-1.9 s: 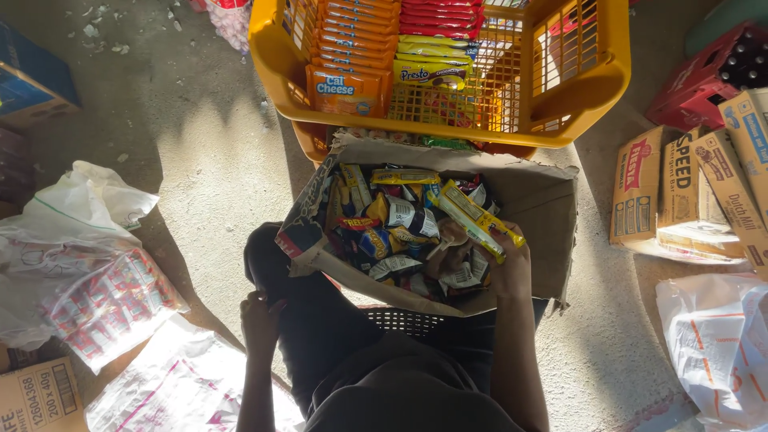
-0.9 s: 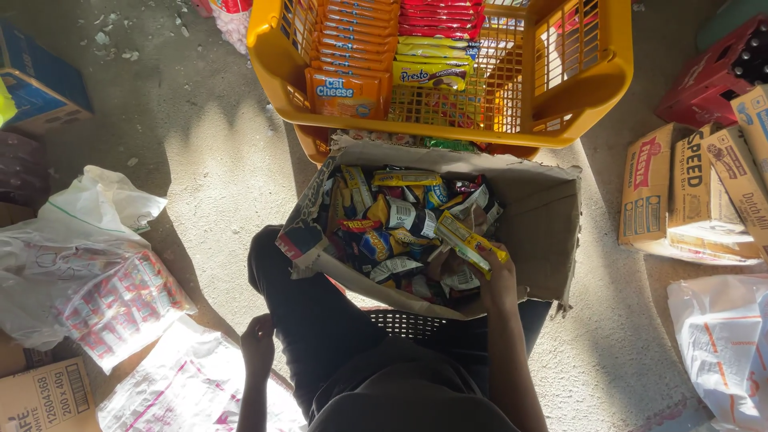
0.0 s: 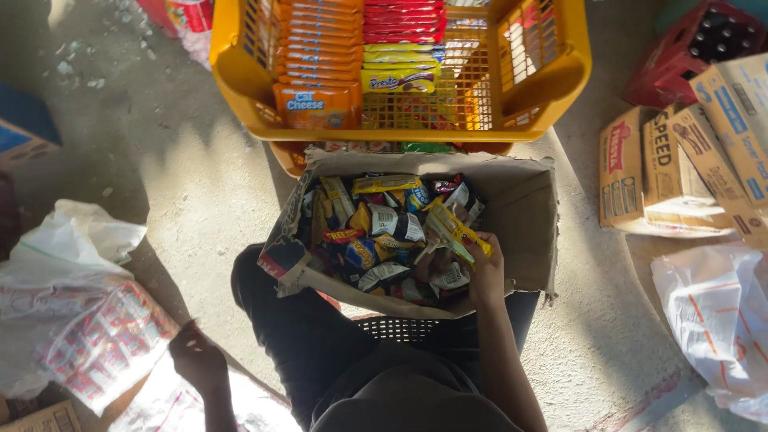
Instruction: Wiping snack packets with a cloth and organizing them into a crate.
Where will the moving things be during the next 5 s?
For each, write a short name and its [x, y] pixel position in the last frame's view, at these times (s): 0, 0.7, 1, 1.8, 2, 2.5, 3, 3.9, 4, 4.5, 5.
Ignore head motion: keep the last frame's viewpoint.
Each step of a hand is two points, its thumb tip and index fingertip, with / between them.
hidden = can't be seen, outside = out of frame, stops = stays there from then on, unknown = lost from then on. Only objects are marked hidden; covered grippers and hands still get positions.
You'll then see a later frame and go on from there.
yellow Presto snack packets (small bunch): [456, 230] [408, 228] [401, 235] [418, 84] [417, 86] [417, 85] [414, 85] [408, 85] [407, 85] [406, 79] [406, 79]
left hand: [195, 331]/[193, 333] [400, 218]/[395, 206] [374, 222]/[373, 214] [373, 79]/[376, 63] [384, 83]/[379, 73] [383, 88]/[382, 81] [388, 92]/[387, 83] [375, 90]/[375, 83] [376, 88]/[376, 85] [407, 81]/[408, 63] [382, 181]/[382, 156]
right hand: [471, 243]/[472, 236] [453, 274]/[457, 247] [431, 261]/[430, 246] [453, 91]/[458, 76] [444, 90]/[450, 77] [434, 96]/[440, 86] [425, 98]/[435, 64] [428, 88]/[430, 70] [427, 91]/[429, 70] [453, 102]/[459, 84] [453, 229]/[460, 219]

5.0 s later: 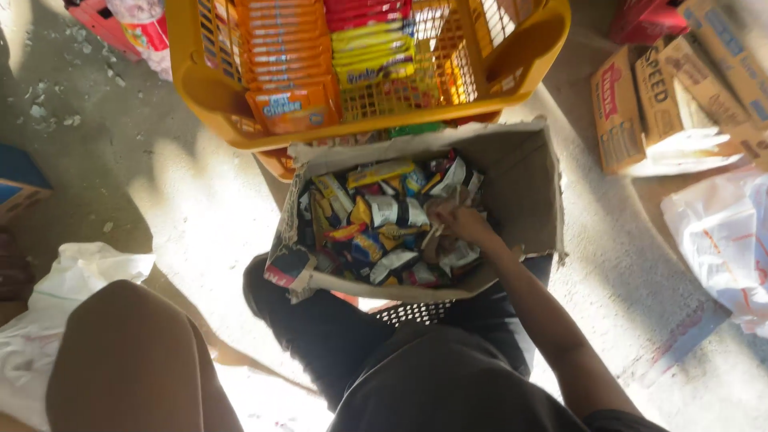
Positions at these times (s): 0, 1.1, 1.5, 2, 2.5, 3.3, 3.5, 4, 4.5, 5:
yellow Presto snack packet: [380, 173] [380, 173] [366, 170] [372, 179] [380, 282] [385, 410] [389, 416] [430, 421] [436, 412] outside
beige wiping cloth: [439, 230] [439, 212] [443, 212] [438, 222] [425, 264] [413, 355] [416, 381] [440, 367] [450, 358] [452, 388]
left hand: [344, 190]/[337, 166] [378, 176]/[375, 165] [340, 179]/[339, 161] [366, 185]/[353, 198] [388, 269]/[386, 244] [379, 362]/[372, 308] [375, 365]/[372, 312] [380, 386]/[372, 318] [372, 379]/[380, 314] [386, 387]/[398, 326]
right hand: [440, 214]/[445, 202] [458, 194]/[463, 196] [465, 188]/[454, 190] [459, 205]/[454, 204] [404, 281]/[392, 254] [394, 342]/[390, 318] [390, 359]/[384, 342] [393, 351]/[388, 338] [386, 354]/[383, 341] [418, 341]/[419, 322]

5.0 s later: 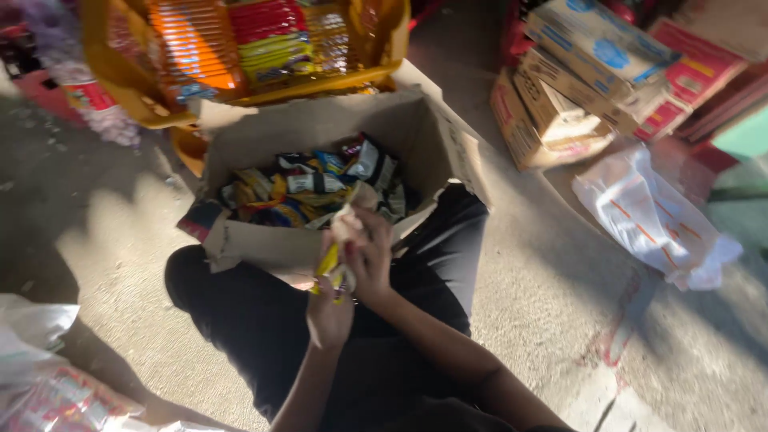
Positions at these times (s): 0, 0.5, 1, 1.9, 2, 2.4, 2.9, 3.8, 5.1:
yellow Presto snack packet: [328, 265] [331, 258] [325, 269] [326, 234] [323, 223] [345, 254] [339, 234] [338, 248] [306, 243]
beige wiping cloth: [354, 216] [343, 230] [343, 242] [384, 244] [376, 245] [345, 261] [327, 269] [345, 259] [346, 260]
left hand: [316, 280]/[328, 237] [324, 284]/[325, 239] [313, 285]/[319, 239] [259, 248]/[288, 223] [278, 259]/[271, 228] [330, 261]/[344, 233] [327, 270]/[339, 241] [334, 268]/[330, 227] [311, 285]/[305, 237]
right hand: [348, 243]/[342, 221] [347, 245]/[337, 212] [353, 253]/[340, 226] [374, 247]/[378, 217] [371, 250]/[384, 228] [348, 272]/[343, 237] [335, 271]/[321, 233] [353, 266]/[360, 242] [374, 264]/[372, 239]

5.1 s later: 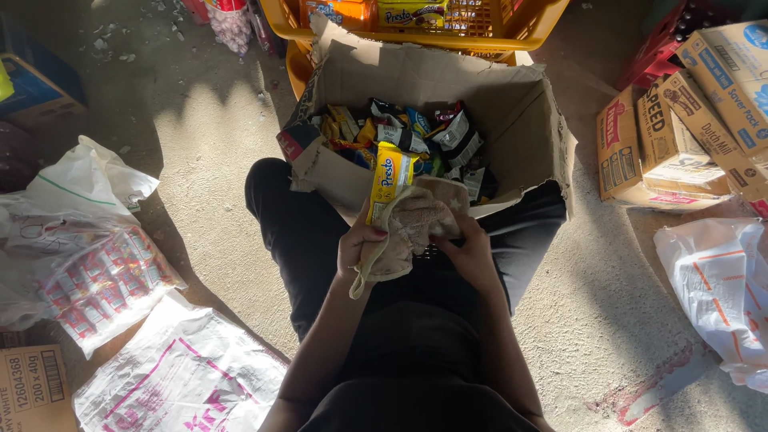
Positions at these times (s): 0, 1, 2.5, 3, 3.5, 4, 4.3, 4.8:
yellow Presto snack packet: [386, 194] [419, 224] [404, 231] [403, 227] [398, 246] [400, 255] [394, 250] [381, 232]
beige wiping cloth: [410, 226] [499, 170] [435, 217] [459, 237] [428, 259] [431, 263] [430, 275] [422, 267]
left hand: [378, 234]/[386, 188] [422, 239]/[422, 191] [412, 236]/[416, 205] [398, 212]/[401, 217] [390, 207]/[393, 224] [396, 215]/[399, 228] [379, 200]/[392, 215] [366, 183]/[375, 200]
right hand: [435, 240]/[443, 216] [513, 172]/[535, 167] [428, 229]/[430, 207] [466, 218]/[475, 197] [421, 260]/[407, 237] [425, 252]/[422, 228] [417, 271]/[404, 247] [416, 273]/[399, 252]

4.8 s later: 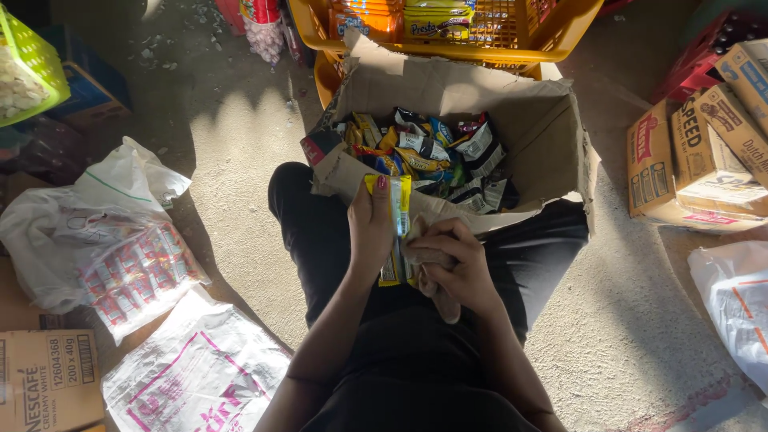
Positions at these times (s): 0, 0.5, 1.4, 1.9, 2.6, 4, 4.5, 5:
yellow Presto snack packet: [394, 230] [369, 223] [413, 250] [416, 254] [407, 239] [402, 244] stops
beige wiping cloth: [433, 266] [434, 294] [443, 247] [447, 250] [443, 264] [434, 272] [433, 265] [429, 265]
left hand: [381, 182]/[389, 199] [343, 167]/[374, 165] [422, 256]/[433, 198] [428, 257]/[439, 209] [405, 203]/[418, 205] [404, 201]/[414, 201] [405, 198]/[415, 199] [400, 195]/[409, 191]
right hand: [427, 272]/[411, 251] [436, 299]/[414, 284] [447, 226]/[452, 207] [452, 229]/[454, 209] [441, 252]/[429, 227] [432, 264]/[419, 242] [430, 264]/[419, 240] [424, 266]/[411, 242]

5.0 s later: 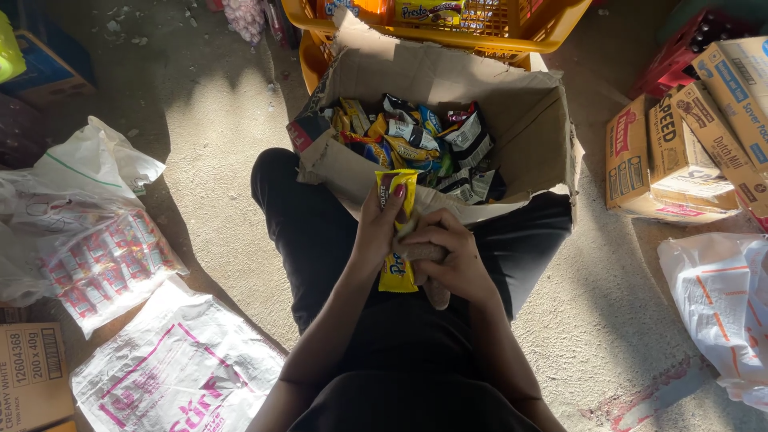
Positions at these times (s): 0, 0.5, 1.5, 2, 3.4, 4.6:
yellow Presto snack packet: [397, 230] [400, 233] [402, 235] [372, 209] [428, 194] [369, 180]
beige wiping cloth: [427, 258] [427, 256] [431, 260] [441, 299] [418, 264] [414, 246]
left hand: [398, 186]/[407, 182] [402, 189]/[412, 184] [406, 192]/[413, 186] [358, 174]/[362, 164] [393, 186]/[427, 172] [381, 195]/[363, 162]
right hand: [422, 258]/[409, 234] [424, 253]/[412, 231] [419, 265]/[407, 248] [419, 258]/[404, 233] [406, 271]/[394, 250] [412, 250]/[408, 228]

